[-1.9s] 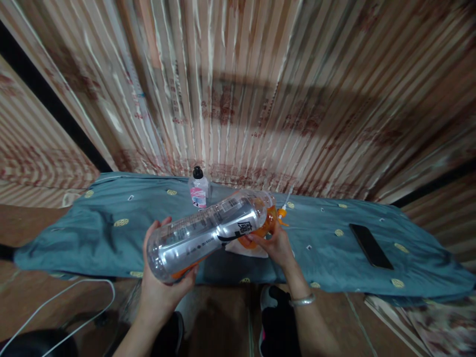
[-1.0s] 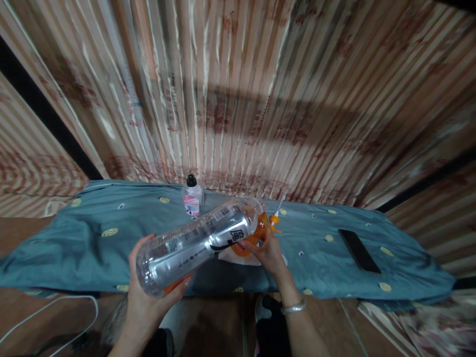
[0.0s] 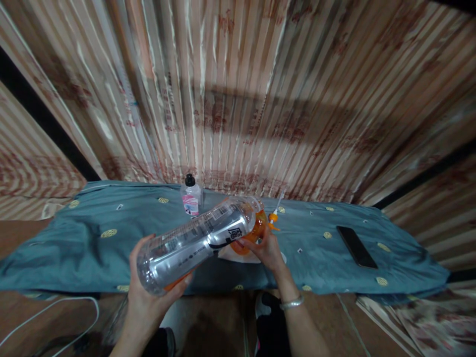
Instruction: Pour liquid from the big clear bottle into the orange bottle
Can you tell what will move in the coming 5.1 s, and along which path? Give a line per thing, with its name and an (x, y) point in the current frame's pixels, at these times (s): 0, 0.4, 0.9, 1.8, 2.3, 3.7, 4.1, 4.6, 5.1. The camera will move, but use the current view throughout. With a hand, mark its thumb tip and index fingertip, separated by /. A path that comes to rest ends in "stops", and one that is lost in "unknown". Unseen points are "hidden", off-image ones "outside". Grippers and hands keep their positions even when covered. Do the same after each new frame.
big clear plastic bottle with silver label: (199, 243) (197, 243) (193, 244) (189, 243) hidden (202, 247) (200, 248) (201, 246) (201, 245)
left hand: (188, 265)/(152, 237) (187, 265)/(152, 236) (185, 269)/(156, 240) (176, 261)/(154, 242) unknown

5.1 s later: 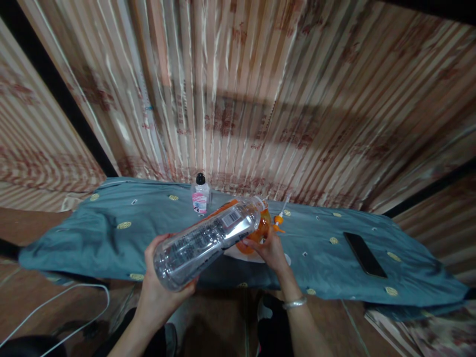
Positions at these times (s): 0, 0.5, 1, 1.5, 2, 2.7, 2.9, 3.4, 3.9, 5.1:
right hand: (239, 238)/(253, 221) (239, 238)/(252, 220) (240, 238)/(254, 220) (241, 239)/(253, 223) (240, 238)/(254, 224) (240, 239)/(254, 223) (240, 240)/(253, 229) stops

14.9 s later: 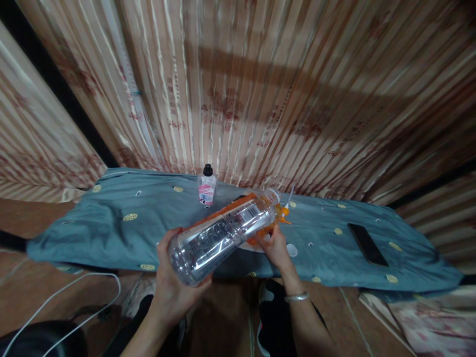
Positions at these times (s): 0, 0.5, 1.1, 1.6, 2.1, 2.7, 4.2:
left hand: (207, 266)/(178, 230) (206, 265)/(177, 230) (210, 264)/(175, 227) (214, 265)/(175, 225) (209, 255)/(173, 226) (215, 263)/(175, 225) (213, 267)/(175, 225)

